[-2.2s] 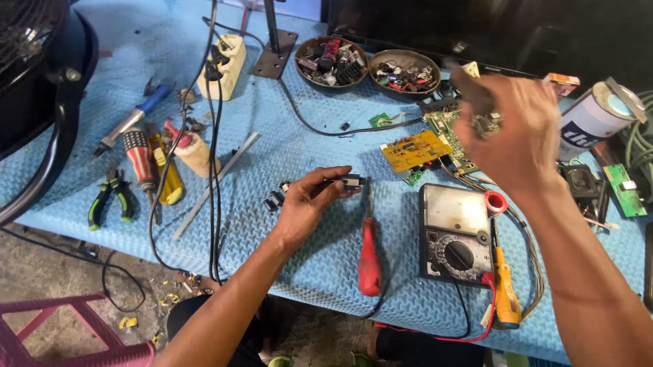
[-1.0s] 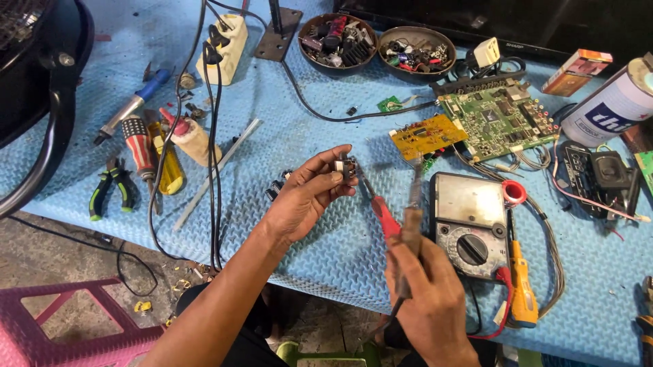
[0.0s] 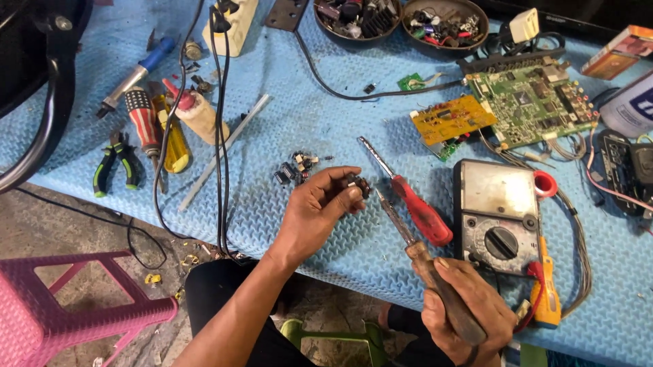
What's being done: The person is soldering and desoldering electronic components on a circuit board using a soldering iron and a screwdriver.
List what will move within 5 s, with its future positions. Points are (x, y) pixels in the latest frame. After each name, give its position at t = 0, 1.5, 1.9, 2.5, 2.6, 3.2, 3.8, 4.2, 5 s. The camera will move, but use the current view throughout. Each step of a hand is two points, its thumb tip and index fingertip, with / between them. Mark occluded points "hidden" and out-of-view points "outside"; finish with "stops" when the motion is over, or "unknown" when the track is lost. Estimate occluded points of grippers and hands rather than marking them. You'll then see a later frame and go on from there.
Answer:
wooden-handled soldering iron: (423, 263) (413, 260) (411, 252) (413, 261) (412, 259) (416, 250) (414, 261) stops
right hand: (430, 295)/(440, 266) (410, 288)/(421, 263) (404, 281)/(414, 260) (410, 287)/(420, 266) (410, 287)/(420, 265) (411, 281)/(425, 259) (415, 291)/(424, 268) stops

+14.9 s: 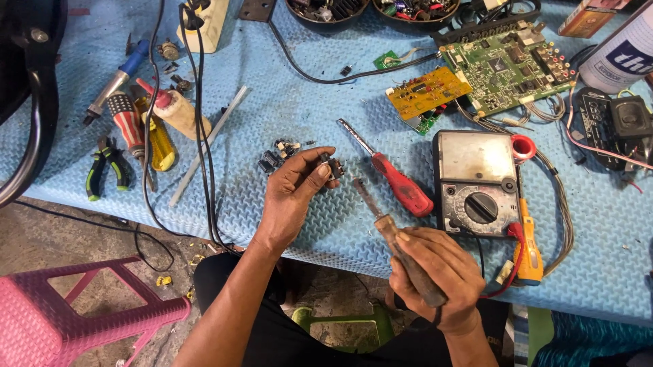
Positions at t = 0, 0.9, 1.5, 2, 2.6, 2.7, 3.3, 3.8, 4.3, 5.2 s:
wooden-handled soldering iron: (393, 236) (394, 233) (387, 237) (391, 233) (388, 233) (387, 233) (388, 232) (399, 228) (420, 221) (418, 224)
small black and silver component: (332, 166) (331, 166) (333, 167) (332, 170) (336, 173) (336, 173) (336, 172) (335, 170) (358, 185) (282, 98)
left hand: (323, 171)/(329, 149) (323, 171)/(331, 149) (326, 172)/(332, 150) (328, 172)/(334, 150) (330, 177)/(338, 152) (329, 177)/(338, 152) (331, 177)/(338, 153) (331, 175)/(337, 151) (358, 200)/(358, 172) (291, 130)/(285, 107)
right hand: (392, 263)/(402, 241) (391, 260)/(400, 239) (386, 264)/(394, 242) (391, 261)/(399, 241) (388, 260)/(395, 239) (387, 260)/(394, 239) (386, 258)/(393, 238) (394, 255)/(406, 235) (413, 249)/(430, 229) (411, 249)/(425, 228)

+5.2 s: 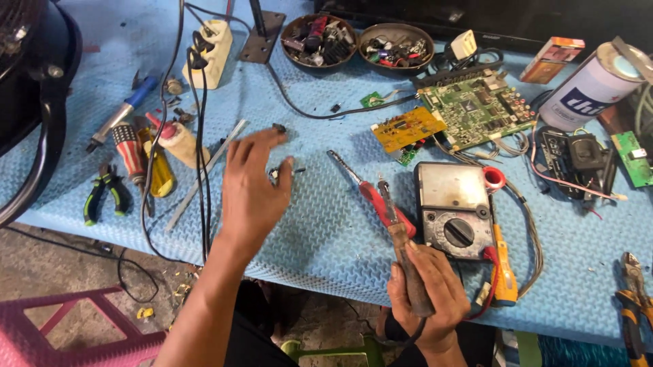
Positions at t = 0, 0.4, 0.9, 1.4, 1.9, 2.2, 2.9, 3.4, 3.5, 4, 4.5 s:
wooden-handled soldering iron: (402, 245) (413, 241) (556, 174) (525, 96) (525, 110) (484, 128) (481, 131) (472, 132) stops
yellow circuit board with green underside: (408, 128) (408, 128) (416, 125) (421, 121) (404, 87) (397, 90) (410, 90) stops
left hand: (287, 159)/(283, 140) (362, 179)/(357, 150) (422, 149)/(412, 99) (414, 143)/(416, 111) (391, 84)/(409, 69) (380, 75)/(406, 77) (398, 80)/(416, 70) (399, 82)/(419, 78) stops
right hand: (397, 268)/(408, 248) (403, 272)/(422, 250) (529, 202)/(578, 179) (530, 104)/(535, 89) (526, 131)/(537, 112) (478, 154)/(494, 132) (474, 155)/(488, 136) (467, 158)/(476, 137) stops

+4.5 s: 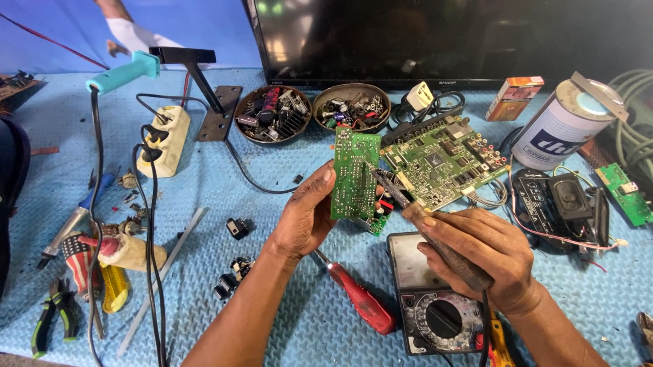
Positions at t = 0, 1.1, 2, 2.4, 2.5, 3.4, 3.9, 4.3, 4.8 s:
wooden-handled soldering iron: (420, 218) (466, 187) (459, 187) (468, 181) (467, 184) (454, 198) stops
yellow circuit board with green underside: (355, 175) (377, 183) (406, 203) (405, 204) (406, 205) (404, 221) (404, 223) stops
left hand: (336, 172)/(362, 159) (383, 210)/(367, 175) (402, 232)/(387, 203) (400, 234)/(386, 206) (391, 223)/(384, 205) (386, 229)/(400, 221) (389, 227)/(400, 223) (383, 225)/(403, 221) (387, 222)/(400, 220)
right hand: (424, 246)/(425, 226) (463, 212)/(480, 191) (438, 222)/(466, 197) (443, 215)/(474, 189) (441, 216)/(472, 191) (430, 229)/(455, 208) (444, 222)/(455, 201) stops

